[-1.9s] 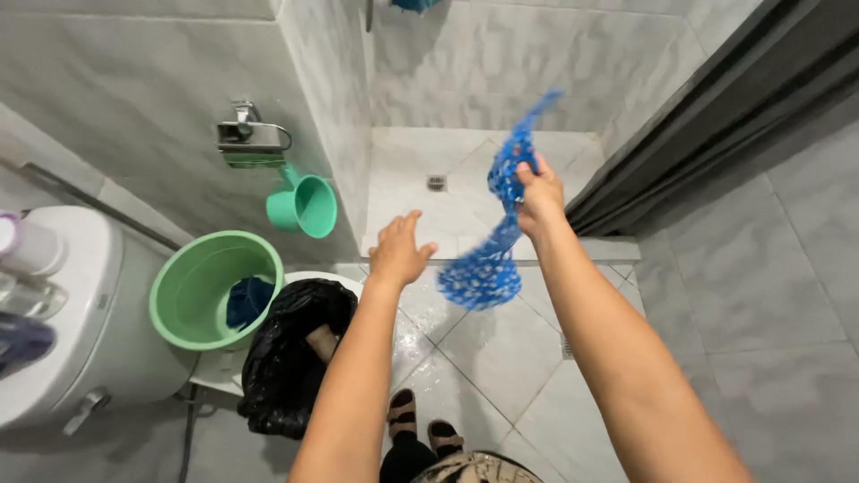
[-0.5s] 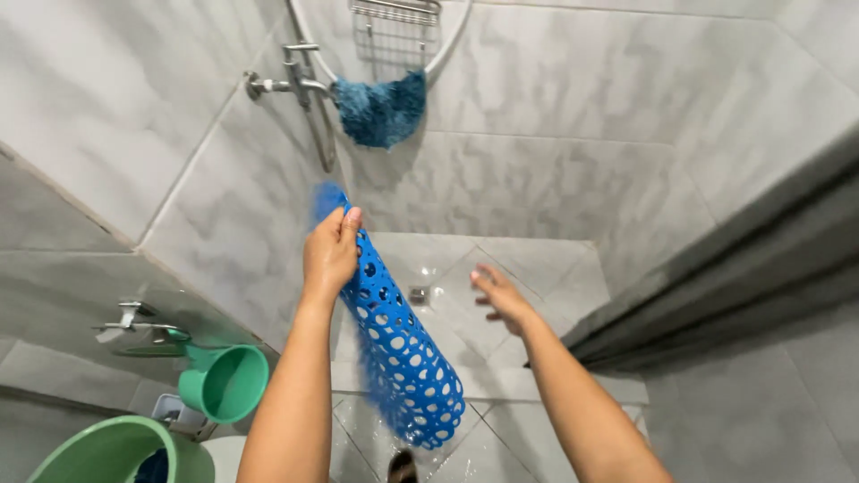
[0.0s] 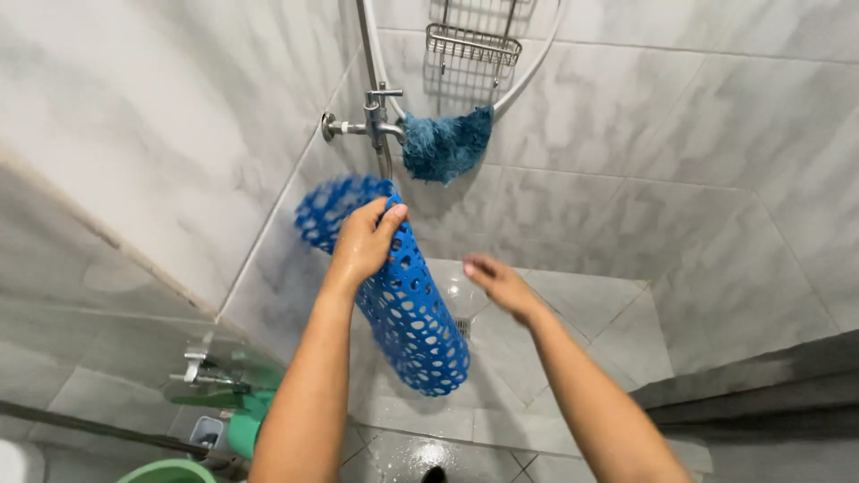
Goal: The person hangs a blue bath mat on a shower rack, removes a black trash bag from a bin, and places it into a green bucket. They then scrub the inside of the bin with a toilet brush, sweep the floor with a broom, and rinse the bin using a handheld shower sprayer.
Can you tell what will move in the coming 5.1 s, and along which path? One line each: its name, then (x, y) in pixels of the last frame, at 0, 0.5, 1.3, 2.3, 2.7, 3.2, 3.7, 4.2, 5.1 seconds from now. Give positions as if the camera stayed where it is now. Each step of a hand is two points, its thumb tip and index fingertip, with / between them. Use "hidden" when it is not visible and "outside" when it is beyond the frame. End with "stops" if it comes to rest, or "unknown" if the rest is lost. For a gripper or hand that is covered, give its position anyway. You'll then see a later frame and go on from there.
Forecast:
blue perforated bath mat: (400, 295) (410, 250) (390, 235) (433, 154) (460, 145) (427, 145) (429, 143) (420, 150) (414, 151)
left hand: (398, 210)/(400, 222) (362, 194)/(371, 177) (323, 260)/(333, 250) (379, 138)/(374, 145) (412, 134)/(403, 141) (384, 122)/(385, 131) (382, 100)/(385, 122) (377, 110)/(377, 122) (364, 105)/(367, 105)
right hand: (466, 265)/(466, 260) (458, 199)/(468, 208) (456, 193)/(466, 182) (500, 107)/(507, 96) (478, 116)/(478, 108) (464, 113)/(462, 112) (453, 99)/(451, 98) (455, 111)/(454, 119) (452, 109)/(451, 112)

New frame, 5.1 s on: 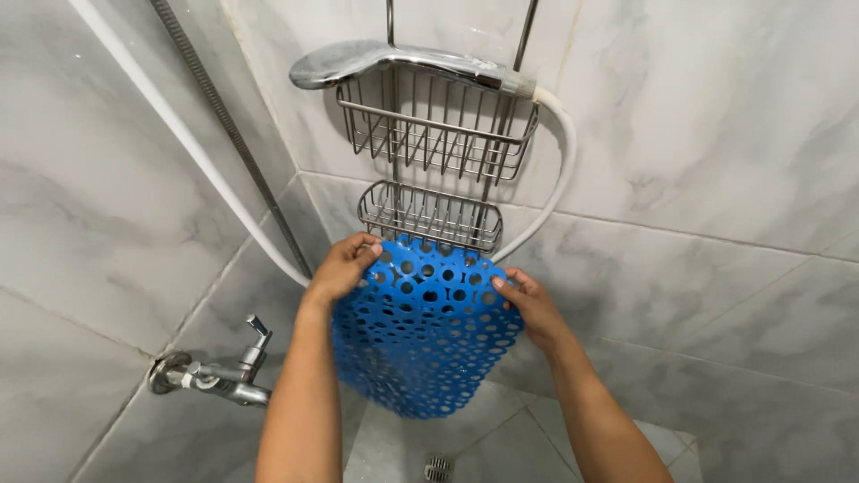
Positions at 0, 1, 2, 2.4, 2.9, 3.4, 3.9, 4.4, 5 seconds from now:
blue perforated bath mat: (424, 325) (433, 309) (442, 302) (442, 305) (452, 311) (453, 302) (460, 319) (450, 305) (459, 316)
left hand: (379, 250)/(384, 247) (383, 254)/(391, 253) (396, 231)/(395, 243) (395, 228)/(393, 233) (407, 229)/(407, 239) (410, 235)/(408, 238) (416, 249)/(411, 241) (413, 238)/(413, 243) (419, 264)/(417, 237)
right hand: (491, 280)/(491, 276) (483, 278)/(476, 275) (487, 278)/(483, 259) (486, 276)/(482, 257) (500, 277)/(493, 256) (488, 262)/(494, 255) (491, 263)/(493, 262) (494, 265)/(496, 261) (495, 266)/(493, 280)

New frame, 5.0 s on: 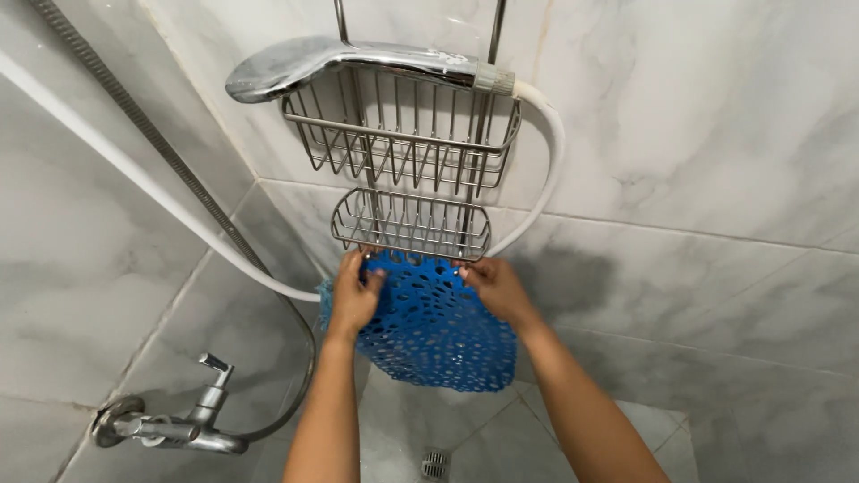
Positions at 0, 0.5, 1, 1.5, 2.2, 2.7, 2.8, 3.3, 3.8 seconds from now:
blue perforated bath mat: (429, 325) (421, 317) (414, 321) (391, 309) (446, 330) (445, 322) (445, 322) (445, 329) (428, 315)
left hand: (382, 276)/(375, 248) (374, 254)/(382, 260) (375, 254)/(381, 259) (433, 299)/(436, 263) (457, 274)/(452, 271) (457, 272)/(445, 272) (455, 271)/(445, 269) (454, 272)/(445, 261) (449, 267)/(447, 260)
right hand: (460, 269)/(459, 283) (451, 276)/(457, 276) (454, 276)/(453, 271) (444, 284)/(449, 263) (464, 292)/(465, 270) (473, 273)/(466, 272) (472, 274)/(466, 275) (470, 271)/(464, 273) (471, 265)/(461, 268)

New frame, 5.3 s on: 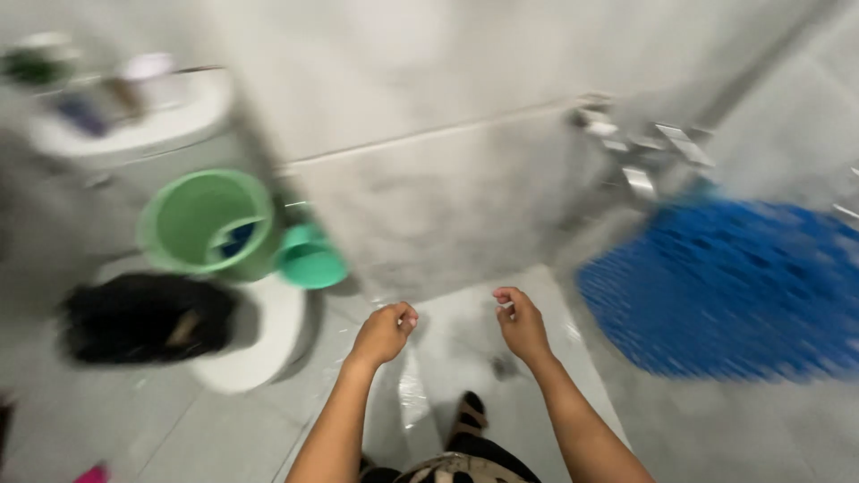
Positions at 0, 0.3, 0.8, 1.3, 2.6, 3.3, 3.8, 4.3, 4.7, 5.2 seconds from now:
black trash bag: (148, 319) (148, 319) (148, 319) (157, 321) (136, 306) (130, 306) (154, 308) (58, 296) (71, 307) outside
gray rectangular trash bin: (154, 325) (154, 325) (154, 325) (155, 328) (102, 307) (84, 313) (84, 313) (84, 313) (84, 313) (183, 340)
left hand: (412, 324)/(414, 323) (267, 396)/(275, 390) (116, 475)/(133, 464) (87, 396)/(100, 392) (107, 318)/(143, 338) (112, 337)/(90, 315) (139, 316)/(137, 309) (66, 289)/(75, 275) (132, 318)/(130, 289) outside
right hand: (498, 312)/(494, 296) (365, 333)/(355, 321) (245, 341)/(253, 338) (249, 309)/(262, 318) (238, 295)/(241, 317) (261, 315)/(265, 316) (244, 274)/(270, 287) (192, 295)/(213, 285) (160, 316)/(153, 291) (234, 342)/(248, 307)

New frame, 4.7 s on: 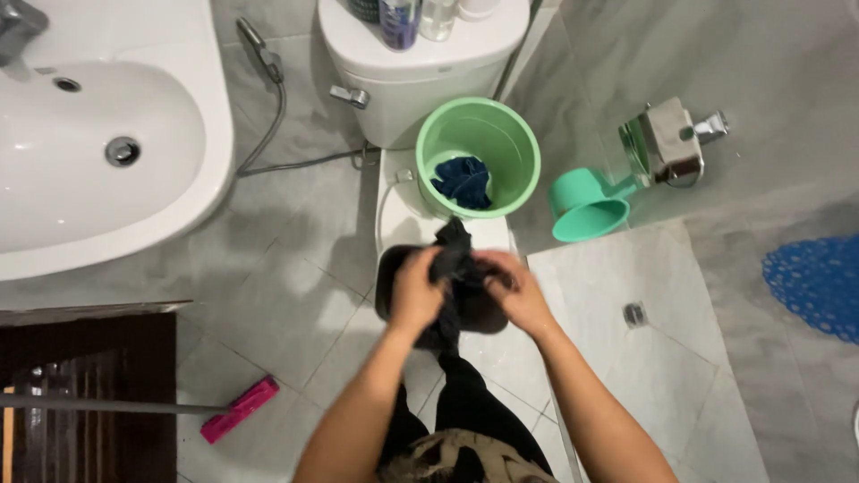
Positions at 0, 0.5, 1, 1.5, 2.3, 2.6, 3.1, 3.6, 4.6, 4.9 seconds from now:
black trash bag: (454, 275) (402, 239) (326, 168) (270, 234) (280, 300) (309, 315) (305, 357) (315, 383) (284, 395) (286, 404)
gray rectangular trash bin: (443, 298) (465, 305) (441, 289) (428, 295) (451, 288) (446, 295) stops
left hand: (446, 282)/(442, 250) (362, 221)/(353, 188) (297, 176)/(281, 168) (252, 236)/(236, 225) (269, 294)/(248, 284) (307, 323)/(264, 287) (298, 379)/(266, 328) (309, 381)/(252, 353) (184, 383)/(185, 379) (205, 392)/(225, 392)
right hand: (487, 285)/(477, 257) (502, 310)/(507, 273) (503, 304)/(515, 272) (409, 300)/(415, 248) (501, 333)/(478, 322) (425, 361)/(412, 346) (344, 327)/(339, 328) (350, 334)/(335, 345) (331, 374)/(350, 341) (344, 335)/(349, 322)

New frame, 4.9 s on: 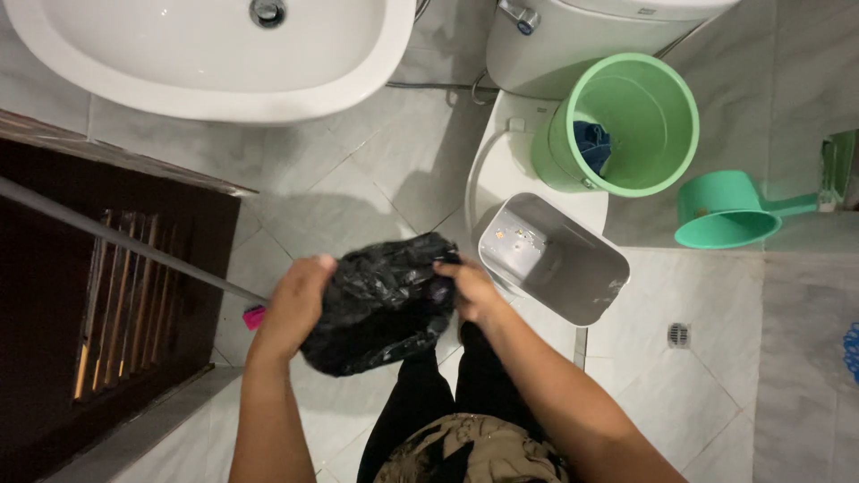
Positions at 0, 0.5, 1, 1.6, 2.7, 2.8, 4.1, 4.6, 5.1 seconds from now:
black trash bag: (383, 303) (403, 285) (433, 237) (447, 230) (406, 237) (375, 230) (53, 99) outside outside
small bit of debris: hidden hidden hidden hidden (471, 202) (469, 175) outside outside outside
left hand: (329, 261)/(334, 269) (365, 262)/(350, 270) (408, 243)/(398, 235) (427, 239)/(417, 235) (379, 211)/(379, 202) (341, 202)/(339, 190) outside outside outside
right hand: (435, 263)/(438, 254) (527, 259)/(529, 247) (511, 242)/(515, 239) (515, 250)/(513, 246) (476, 209)/(484, 201) (454, 196)/(455, 176) outside outside outside

